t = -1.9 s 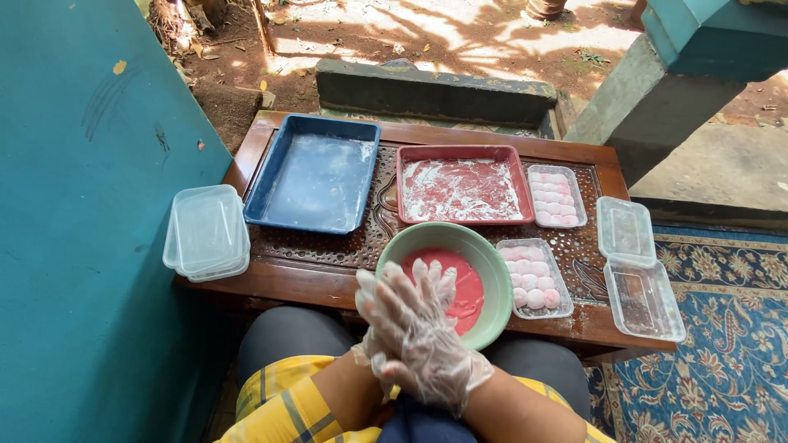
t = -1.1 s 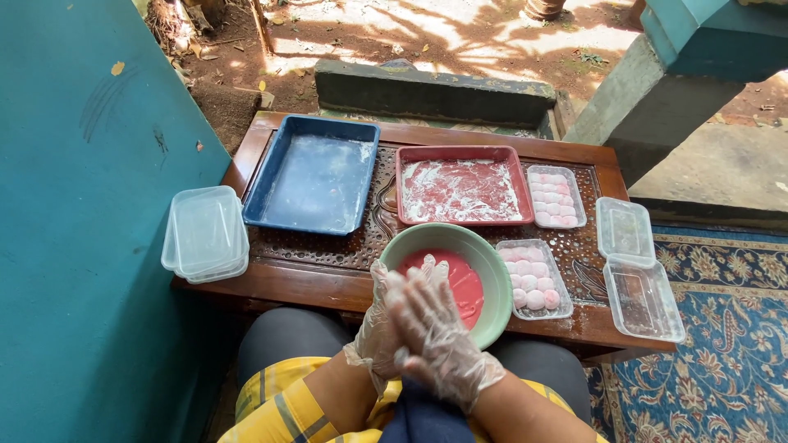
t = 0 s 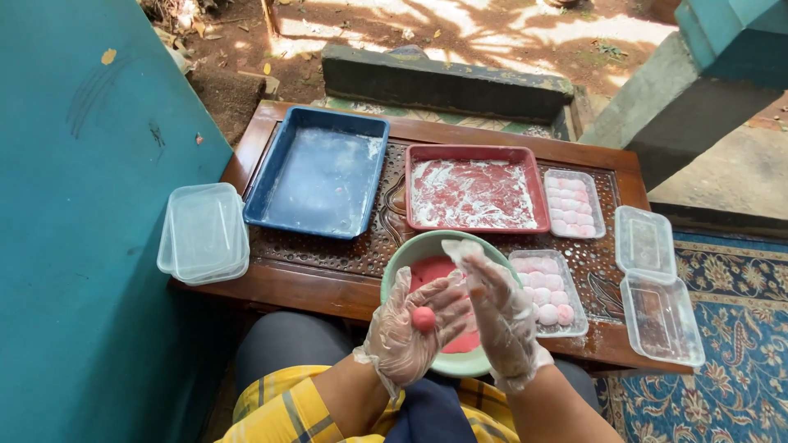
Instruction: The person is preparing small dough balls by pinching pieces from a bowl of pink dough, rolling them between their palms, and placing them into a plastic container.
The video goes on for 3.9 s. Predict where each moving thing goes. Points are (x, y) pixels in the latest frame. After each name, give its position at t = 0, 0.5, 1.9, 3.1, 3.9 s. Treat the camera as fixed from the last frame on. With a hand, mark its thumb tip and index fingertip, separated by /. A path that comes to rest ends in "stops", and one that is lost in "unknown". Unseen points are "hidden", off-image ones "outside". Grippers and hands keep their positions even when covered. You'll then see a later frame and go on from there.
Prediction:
small pink dough ball: (422, 319) (444, 286) (439, 182) (450, 184) (438, 173)
left hand: (402, 268)/(449, 280) (387, 257)/(425, 242) (425, 260)/(417, 213) stops
right hand: (482, 294)/(473, 262) (446, 276)/(435, 270) (453, 168)/(447, 165) (450, 165)/(445, 167) (458, 173)/(452, 174)

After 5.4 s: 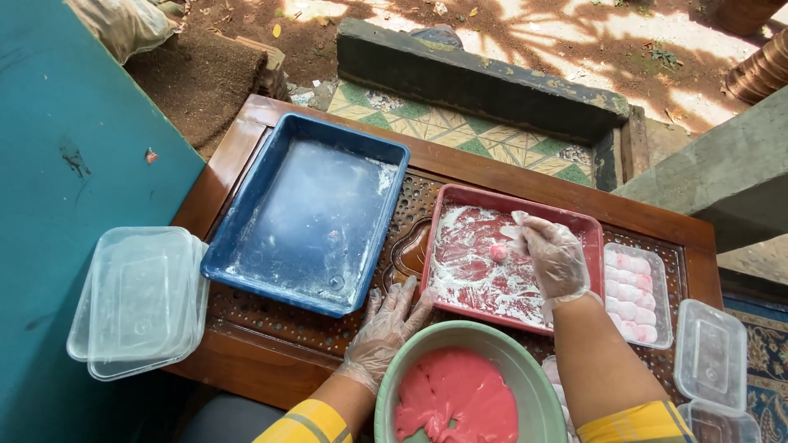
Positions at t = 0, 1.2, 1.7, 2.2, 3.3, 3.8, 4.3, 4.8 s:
small pink dough ball: (497, 252) (467, 261) (470, 261) (521, 255) hidden hidden hidden hidden
left hand: (437, 354)/(435, 294) (433, 348)/(432, 294) (436, 353)/(432, 293) (425, 340)/(432, 294) outside/(647, 415) (620, 412)/(580, 364) (619, 419)/(577, 377) outside/(607, 408)
right hand: (525, 233)/(520, 223) (506, 265)/(471, 255) (486, 257)/(483, 230) (517, 259)/(513, 256) outside outside outside outside

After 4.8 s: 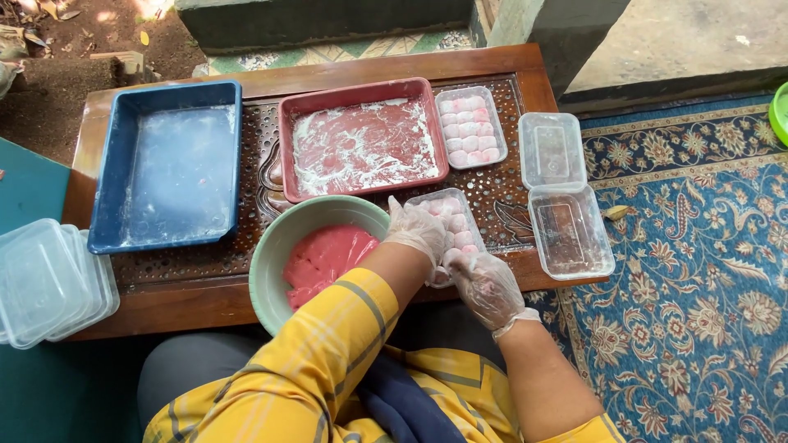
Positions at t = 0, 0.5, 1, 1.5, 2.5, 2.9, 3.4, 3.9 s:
left hand: (459, 233)/(444, 218) (433, 243)/(431, 232) (419, 243)/(426, 231) (301, 287)/(301, 242) (276, 287)/(248, 251) (272, 292)/(247, 253) (275, 299)/(248, 256) (257, 306)/(232, 265)
right hand: (448, 267)/(448, 265) (440, 276)/(440, 277) (445, 266)/(429, 248) (458, 259)/(453, 256) (286, 307)/(286, 296) (304, 286)/(300, 279) (314, 302)/(321, 281) (310, 296)/(309, 282)

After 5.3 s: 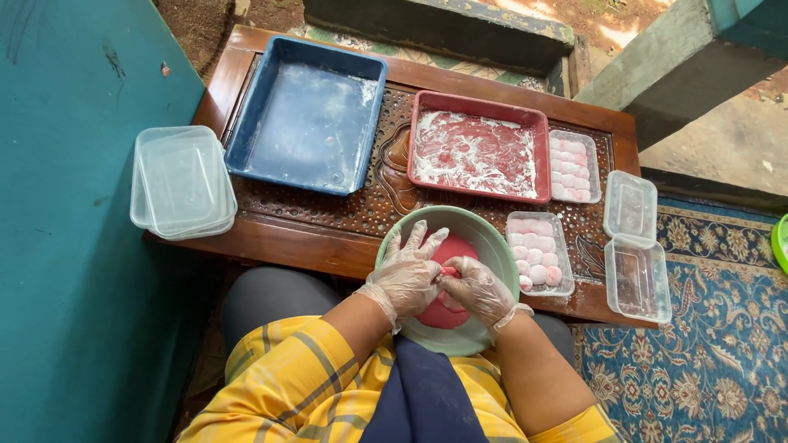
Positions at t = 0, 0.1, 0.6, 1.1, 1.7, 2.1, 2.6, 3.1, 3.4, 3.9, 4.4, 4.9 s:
stretchy piece of pink dough: (448, 271) (448, 271) (487, 256) (442, 264) (469, 296) (449, 287) (446, 307) (474, 305) (454, 300) (455, 313) (485, 314) (456, 314)
left hand: (440, 286)/(437, 277) (439, 285)/(436, 279) (447, 274)/(449, 236) (457, 274)/(459, 271) (451, 300)/(450, 307) (460, 296)/(472, 302) (460, 310)/(468, 327) (442, 287)/(469, 315) (468, 309)/(475, 311) (462, 320)/(465, 333) (466, 314)/(489, 318) (476, 327)/(483, 332)
right hand: (437, 277)/(437, 270) (440, 282)/(439, 280) (526, 269)/(481, 245) (507, 263)/(526, 233) (491, 294)/(491, 288) (448, 320)/(443, 270) (447, 320)/(448, 315) (497, 307)/(497, 289) (453, 340)/(460, 268) (459, 323)/(457, 315) (487, 318)/(487, 299) (450, 329)/(456, 313)

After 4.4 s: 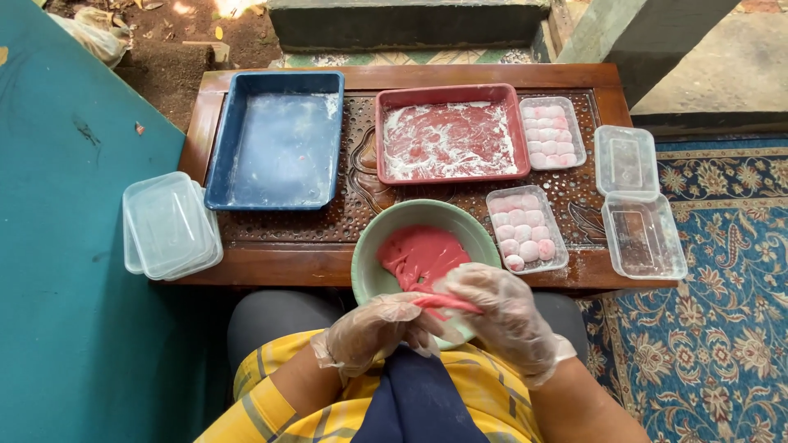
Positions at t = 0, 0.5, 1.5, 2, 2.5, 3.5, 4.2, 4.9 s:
stretchy piece of pink dough: (443, 303) (418, 307) (429, 302) (439, 322) (436, 305) (442, 307) (451, 318) (432, 319)
left hand: (417, 305)/(453, 305) (439, 317)/(452, 321) (440, 311)/(458, 295) (440, 326)/(445, 338) (423, 325)/(437, 299) (403, 293)/(448, 308) (427, 330)/(439, 361) (441, 319)/(449, 332)
right hand: (447, 306)/(444, 287) (409, 323)/(416, 306) (424, 341)/(425, 273) (438, 334)/(440, 324) (435, 320)/(434, 278) (442, 327)/(437, 288) (474, 322)/(467, 330) (425, 328)/(433, 325)

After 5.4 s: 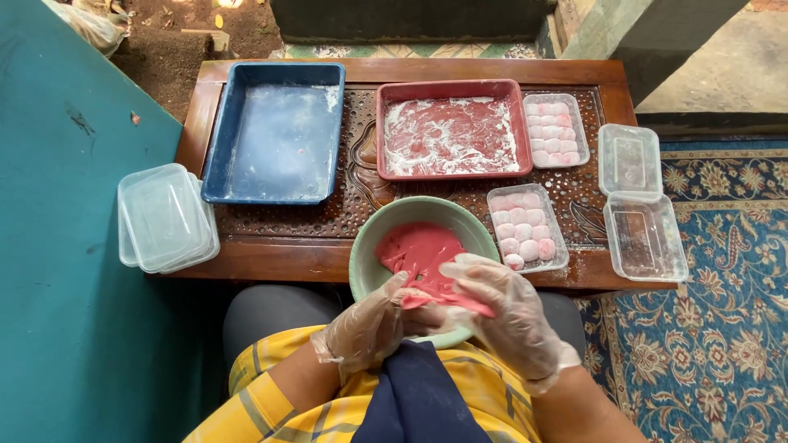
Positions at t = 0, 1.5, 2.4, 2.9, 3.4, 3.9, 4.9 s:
stretchy piece of pink dough: (443, 299) (428, 298) (436, 299) (411, 312) (429, 298) (390, 300) (412, 338)
left hand: (404, 273)/(436, 307) (409, 288)/(436, 301) (407, 275)/(445, 309) (430, 311)/(434, 330) (411, 291)/(434, 306) (407, 306)/(429, 311) (407, 348)/(413, 349)
right hand: (445, 310)/(446, 275) (434, 311)/(439, 278) (434, 307)/(438, 286) (430, 317)/(424, 315) (449, 301)/(452, 292) (402, 332)/(406, 284) (440, 352)/(434, 340)

